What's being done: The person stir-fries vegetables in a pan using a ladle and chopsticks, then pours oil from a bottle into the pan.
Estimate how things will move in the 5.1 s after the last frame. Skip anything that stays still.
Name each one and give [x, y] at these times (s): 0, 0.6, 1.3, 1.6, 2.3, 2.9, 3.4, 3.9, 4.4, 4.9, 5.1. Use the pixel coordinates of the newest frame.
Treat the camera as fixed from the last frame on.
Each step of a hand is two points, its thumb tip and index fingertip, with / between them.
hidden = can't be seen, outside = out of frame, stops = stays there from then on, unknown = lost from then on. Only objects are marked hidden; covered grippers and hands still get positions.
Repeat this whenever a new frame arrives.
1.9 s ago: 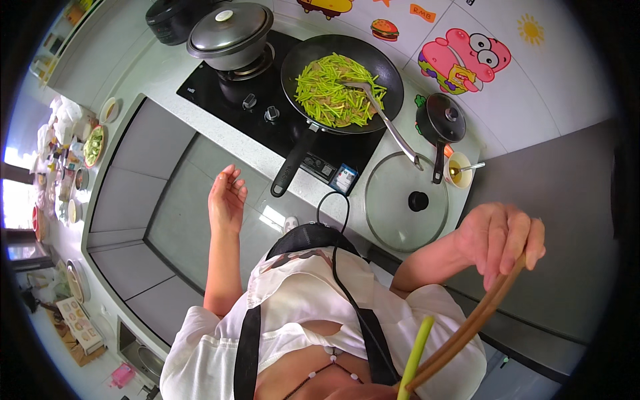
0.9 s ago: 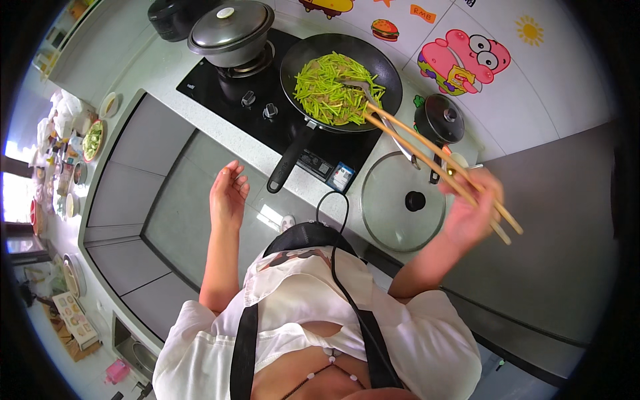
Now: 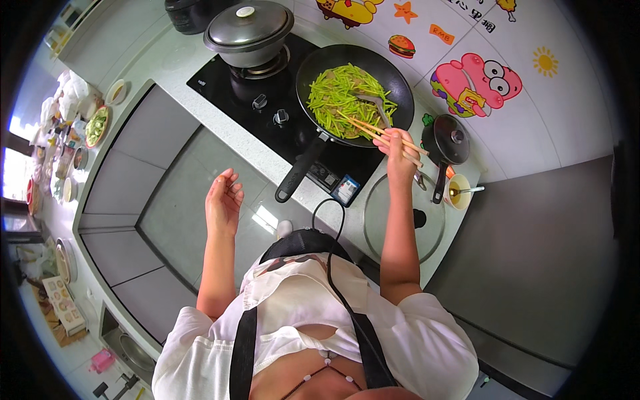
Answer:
pair of wooden chopsticks: [383, 136] [449, 234] [375, 197] [342, 181] [262, 167] [244, 148] [245, 140] [234, 151] [241, 151] [232, 163] [234, 158]
metal ladle spatula: [386, 121] [386, 121] [386, 121] [386, 121] [386, 121] [405, 114] [431, 90] [395, 104] [425, 95] [398, 117] [389, 108]
green vegetable stalk: [339, 113] [392, 262] [392, 381] [392, 389] hidden hidden hidden hidden hidden hidden hidden
left hand: [221, 176]/[231, 171] [234, 169]/[245, 164] [238, 169]/[248, 165] [264, 173]/[280, 177] [259, 162]/[272, 170] [257, 148]/[262, 148] [256, 141]/[262, 142] [244, 149]/[250, 151] [251, 149]/[257, 150] [241, 160]/[248, 161] [243, 156]/[250, 156]
right hand: [396, 132]/[386, 131] [506, 213]/[492, 216] [515, 247]/[500, 251] [339, 196]/[345, 189] [338, 190]/[336, 180] [428, 147]/[428, 141] [458, 98]/[455, 98] [416, 121]/[416, 114] [452, 111]/[457, 103] [423, 128]/[424, 131] [408, 123]/[411, 118]

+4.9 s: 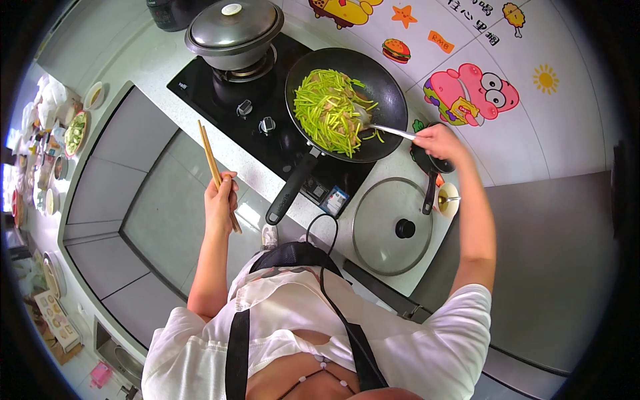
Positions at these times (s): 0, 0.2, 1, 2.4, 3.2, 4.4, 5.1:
metal ladle spatula: [393, 131] [386, 122] [417, 126] [417, 112] [398, 115] [408, 118] [388, 148]
stir-fried green vegetables and meat: [329, 110] [329, 106] [331, 109] [334, 102] [337, 109] [342, 110] [342, 118]
right hand: [417, 141]/[417, 144] [403, 136]/[405, 129] [446, 134]/[450, 131] [437, 134]/[449, 124] [424, 145]/[436, 140] [418, 155]/[423, 141] [424, 179]/[422, 163]

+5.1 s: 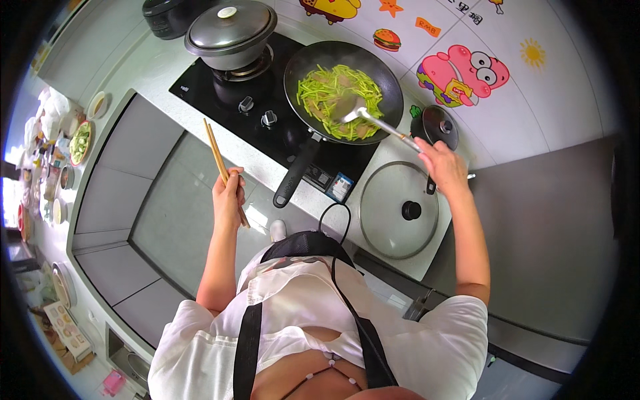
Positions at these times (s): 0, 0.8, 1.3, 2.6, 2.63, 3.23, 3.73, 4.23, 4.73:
pair of wooden chopsticks: [224, 174] [222, 174] [220, 168] [216, 184] [216, 184] [220, 196] [199, 182] [199, 153] [200, 161]
metal ladle spatula: [384, 126] [395, 112] [401, 106] [391, 103] [391, 102] [411, 112] [381, 117] [389, 95] [393, 99]
stir-fried green vegetables and meat: [338, 102] [334, 98] [332, 98] [332, 94] [333, 93] [331, 102] [327, 92] [320, 88] [334, 95]
left hand: [234, 171]/[240, 171] [231, 170]/[238, 169] [229, 165]/[236, 164] [224, 179]/[230, 180] [224, 180]/[230, 180] [228, 191]/[234, 189] [208, 180]/[215, 179] [207, 150]/[214, 151] [207, 157]/[213, 158]
right hand: [423, 156]/[420, 140] [431, 131]/[439, 120] [432, 123]/[438, 114] [413, 120]/[414, 110] [413, 121]/[413, 110] [444, 116]/[443, 110] [405, 131]/[406, 126] [419, 127]/[425, 113] [411, 126]/[418, 118]

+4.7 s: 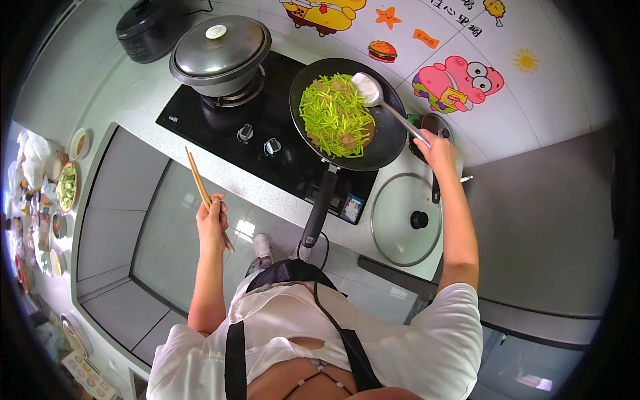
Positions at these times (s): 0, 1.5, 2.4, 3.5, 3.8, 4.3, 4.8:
pair of wooden chopsticks: [208, 202] [208, 216] [207, 217] [219, 208] [223, 210] [222, 207] [213, 211]
metal ladle spatula: [396, 115] [375, 147] [417, 119] [378, 116] [376, 146] [418, 169] [387, 127]
stir-fried green vegetables and meat: [336, 115] [333, 119] [340, 119] [346, 124] [355, 130] [357, 132] [347, 120]
left hand: [215, 197]/[222, 197] [215, 212]/[221, 209] [215, 212]/[221, 210] [229, 205]/[235, 203] [232, 206]/[237, 205] [232, 204]/[238, 203] [221, 207]/[228, 205]
right hand: [415, 142]/[421, 132] [399, 158]/[396, 161] [431, 139]/[440, 138] [388, 152]/[390, 134] [407, 176]/[404, 161] [450, 196]/[448, 180] [406, 162]/[407, 143]

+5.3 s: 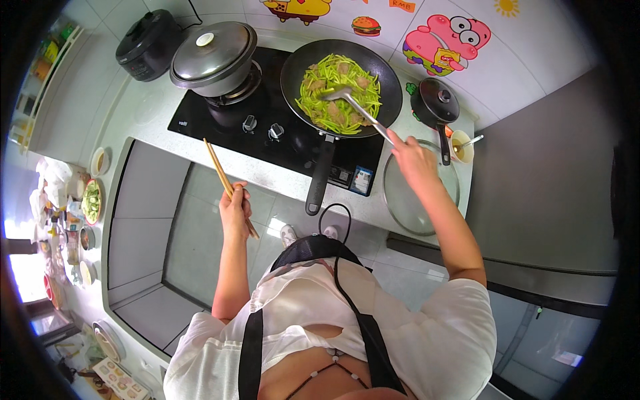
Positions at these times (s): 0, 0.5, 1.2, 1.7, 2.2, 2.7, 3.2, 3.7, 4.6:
pair of wooden chopsticks: [229, 190] [224, 196] [227, 195] [221, 201] [224, 200] [225, 201] [228, 192] [242, 169] [384, 135]
metal ladle spatula: [363, 112] [380, 92] [407, 125] [398, 105] [409, 81] [394, 111] [401, 98] [385, 123] [385, 123]
left hand: [239, 185]/[245, 184] [233, 191]/[238, 190] [235, 190]/[241, 187] [229, 194]/[235, 192] [232, 195]/[238, 193] [233, 195]/[238, 193] [236, 186]/[242, 185] [227, 153]/[243, 144] [260, 166]/[269, 159]
right hand: [396, 152]/[393, 131] [392, 121]/[395, 110] [458, 144]/[453, 133] [435, 129]/[435, 121] [436, 108]/[433, 100] [420, 121]/[411, 119] [428, 127]/[426, 116] [412, 154]/[421, 138] [395, 135]/[388, 131]

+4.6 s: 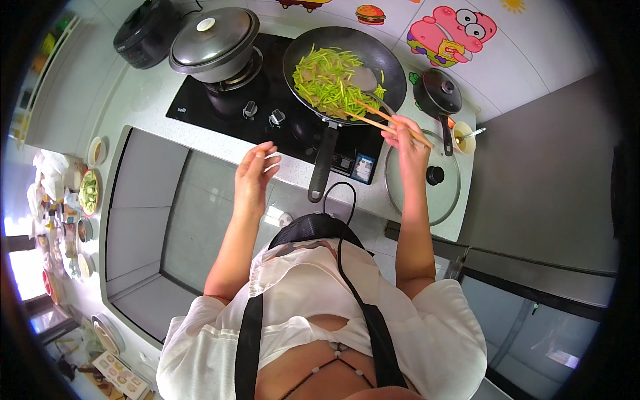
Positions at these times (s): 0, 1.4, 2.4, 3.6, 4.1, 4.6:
pair of wooden chopsticks: [389, 123] [397, 121] [466, 277] [414, 166] [412, 158] [412, 144]
slice of meat: [338, 113] [334, 94] hidden hidden hidden hidden
left hand: [262, 152]/[271, 144] [231, 169]/[239, 164] [233, 173]/[242, 168] [235, 170]/[244, 165] [239, 166]/[246, 162] [241, 162]/[250, 158]
right hand: [401, 123]/[393, 119] [435, 127]/[416, 121] [479, 169]/[480, 187] [472, 173]/[457, 164] [468, 166]/[449, 156] [451, 149]/[434, 143]

